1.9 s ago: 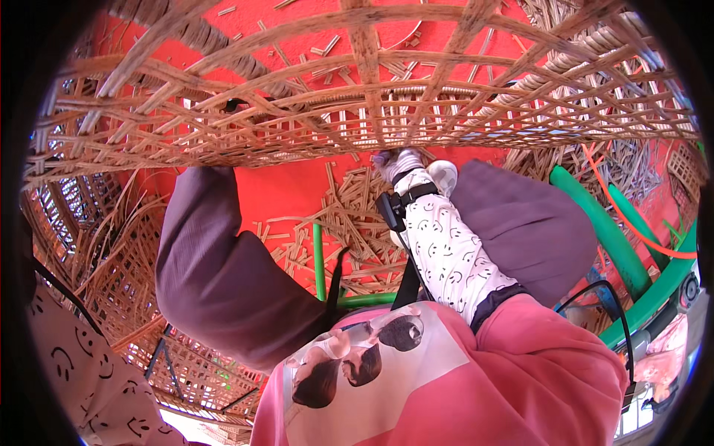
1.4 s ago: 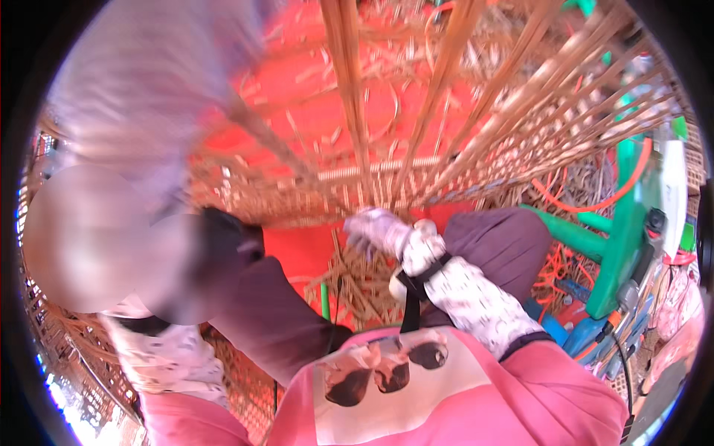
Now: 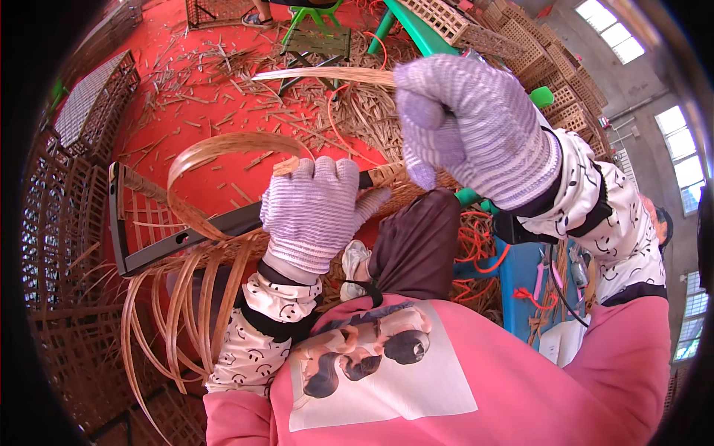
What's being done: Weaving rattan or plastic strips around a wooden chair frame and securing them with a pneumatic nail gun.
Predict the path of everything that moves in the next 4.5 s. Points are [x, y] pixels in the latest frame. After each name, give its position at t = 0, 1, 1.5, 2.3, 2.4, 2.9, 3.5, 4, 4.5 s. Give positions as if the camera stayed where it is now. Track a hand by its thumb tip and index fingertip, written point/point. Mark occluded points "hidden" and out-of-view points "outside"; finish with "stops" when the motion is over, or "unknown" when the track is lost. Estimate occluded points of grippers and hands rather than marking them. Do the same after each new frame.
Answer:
woven rattan chair frame: [335, 201] [374, 194] [375, 197] [365, 204] [353, 208] [313, 217] [359, 218] [351, 212] [386, 203]
tan rattan strip bunch: [346, 75] [280, 57] [340, 54] [246, 114] [234, 111] [281, 118] [267, 69] [279, 365] [287, 154]
left hand: [379, 193]/[338, 183] [370, 192]/[368, 153] [373, 185]/[359, 159] [353, 191]/[360, 165] [348, 183]/[356, 157] [391, 210]/[382, 201] [363, 134]/[352, 117] [359, 239]/[337, 201] [391, 185]/[358, 188]
right hand: [392, 71]/[432, 127] [295, 87]/[296, 98] [364, 92]/[362, 90] [385, 186]/[380, 157] [377, 182]/[371, 158] [374, 170]/[367, 153] [375, 206]/[378, 162] [363, 189]/[354, 166] [363, 194]/[360, 152]

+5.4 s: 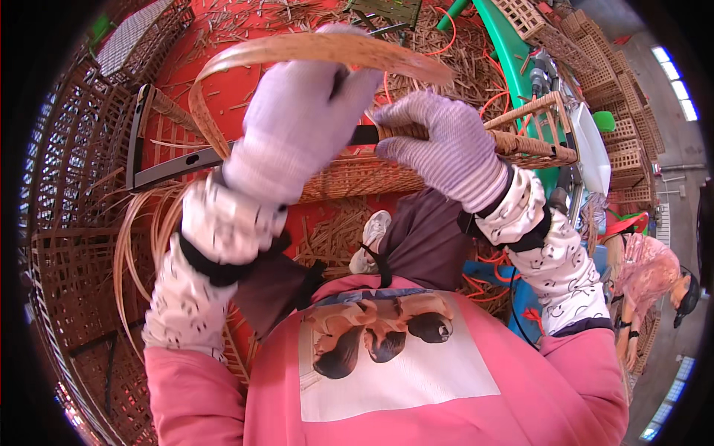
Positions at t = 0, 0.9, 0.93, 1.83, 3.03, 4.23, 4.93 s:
woven rattan chair frame: [351, 173] [378, 196] [366, 194] [445, 168] [366, 197] [396, 182] [440, 170]
grey pneumatic nail gun: [580, 200] [580, 200] [580, 200] hidden [554, 220] [619, 198] [568, 192]
tan rattan strip bunch: [301, 47] [295, 227] [295, 232] [341, 135] [247, 95] [370, 134] [298, 18]
left hand: [369, 94]/[362, 80] [366, 158]/[369, 176] [357, 155]/[362, 165] [356, 163]/[352, 161] [387, 173]/[378, 167] [377, 178]/[366, 164] [309, 176]/[350, 142]
right hand: [378, 150]/[381, 122] [359, 173]/[382, 139] [358, 175]/[383, 141] [592, 147]/[599, 139] [577, 275]/[563, 212] [627, 242]/[613, 219] [582, 206]/[588, 202]

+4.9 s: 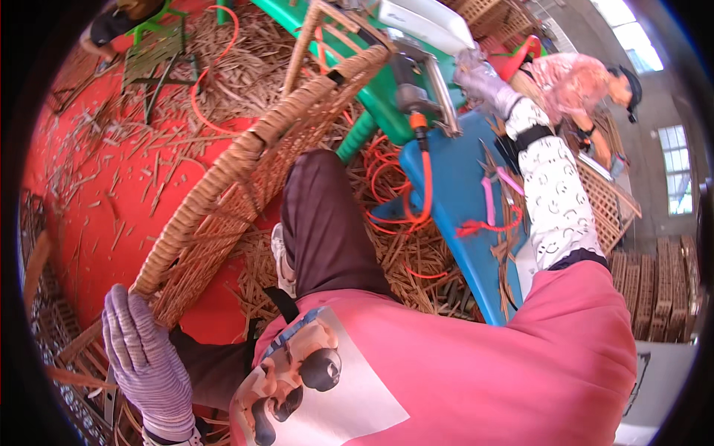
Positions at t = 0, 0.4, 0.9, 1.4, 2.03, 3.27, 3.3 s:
woven rattan chair frame: [229, 206] [208, 251] [161, 333] [159, 340] [143, 301] [154, 297] [155, 297]
pink-handled snips: [494, 178] [492, 175] [210, 185] [182, 260] [490, 148] hidden hidden
tan rattan strip bunch: [39, 268] hidden [49, 332] [58, 340] hidden hidden hidden
tan rattan strip bunch: hidden hidden hidden hidden [181, 408] [98, 395] [95, 403]
left hand: [145, 327]/[132, 290] [133, 321]/[125, 291] [134, 313]/[141, 303] [128, 310]/[140, 299] [124, 358]/[112, 354] [142, 244]/[103, 233] [142, 240]/[102, 228]
right hand: [448, 79]/[457, 68] [489, 196]/[499, 175] [249, 186]/[205, 141] [211, 267]/[184, 219] [484, 157]/[499, 139] unknown

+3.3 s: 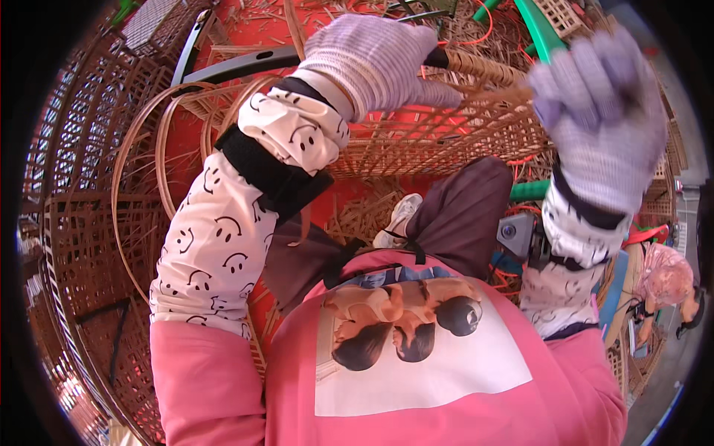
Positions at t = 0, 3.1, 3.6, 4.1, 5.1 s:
woven rattan chair frame: [385, 134] hidden hidden [382, 34] [428, 82]
tan rattan strip bunch: [502, 98] hidden hidden hidden outside
right hand: [626, 31]/[635, 96] [368, 194]/[355, 194] [344, 189]/[343, 193] [350, 180]/[353, 166] outside/[507, 28]

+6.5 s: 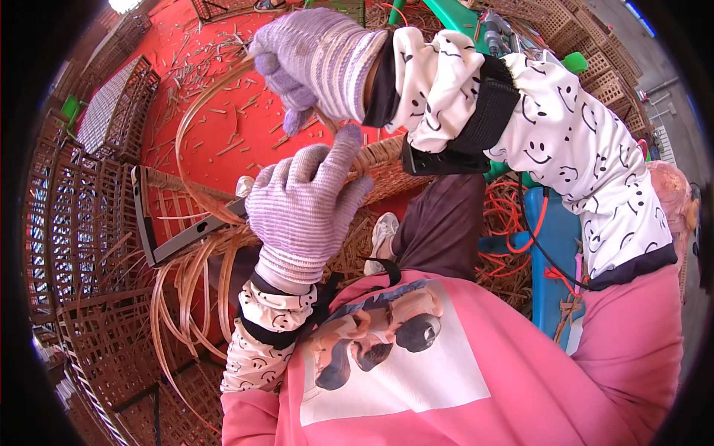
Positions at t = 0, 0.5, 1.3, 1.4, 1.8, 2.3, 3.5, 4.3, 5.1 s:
woven rattan chair frame: [368, 173] [364, 193] [310, 213] [303, 212] [304, 218] [356, 211] [349, 212] [383, 225] [350, 222]
tan rattan strip bunch: [229, 78] [279, 111] [297, 183] [267, 132] [192, 95] [269, 88] [207, 104] [265, 90] [218, 140]
left hand: [362, 179]/[351, 135] [348, 185]/[348, 152] [354, 217]/[344, 213] [362, 220]/[352, 214] [386, 228]/[367, 215] [366, 156]/[344, 152] [348, 230]/[341, 220] [354, 205]/[343, 192] [340, 232]/[337, 221]
right hand: [264, 49]/[285, 75] [349, 153]/[338, 112] [360, 168]/[349, 146] [359, 171]/[349, 149] [361, 180]/[345, 153] [362, 179]/[352, 133] [355, 193]/[347, 163] [364, 215]/[356, 155] [356, 203]/[343, 173]

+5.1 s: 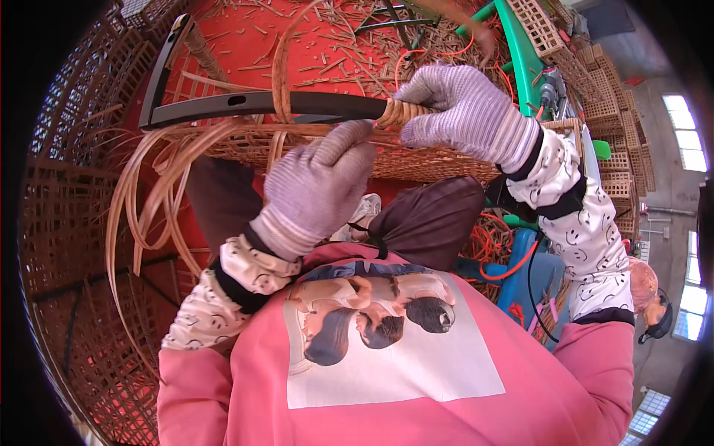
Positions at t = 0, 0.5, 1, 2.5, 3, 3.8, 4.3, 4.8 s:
woven rattan chair frame: [379, 156] [362, 153] [401, 161] [424, 112] [437, 79] [400, 68] [420, 45] [425, 51]
grey pneumatic nail gun: hidden hidden hidden [586, 197] [562, 174] [531, 133] [415, 127] [427, 125]
tan rattan strip bunch: [301, 17] [291, 19] outside [363, 43] outside outside outside outside
left hand: [360, 165]/[365, 150] [396, 179]/[382, 168] [393, 146]/[400, 116] [390, 61]/[390, 55] [391, 25]/[389, 22] [394, 9]/[385, 10] [385, 5]/[378, 5] [391, 12]/[384, 11]
right hand: [398, 138]/[395, 110] [404, 145]/[375, 103] [413, 147]/[364, 110] [470, 57]/[479, 52] [544, 181]/[572, 183] [491, 163]/[488, 143] [410, 135]/[396, 118] [427, 122]/[408, 113]

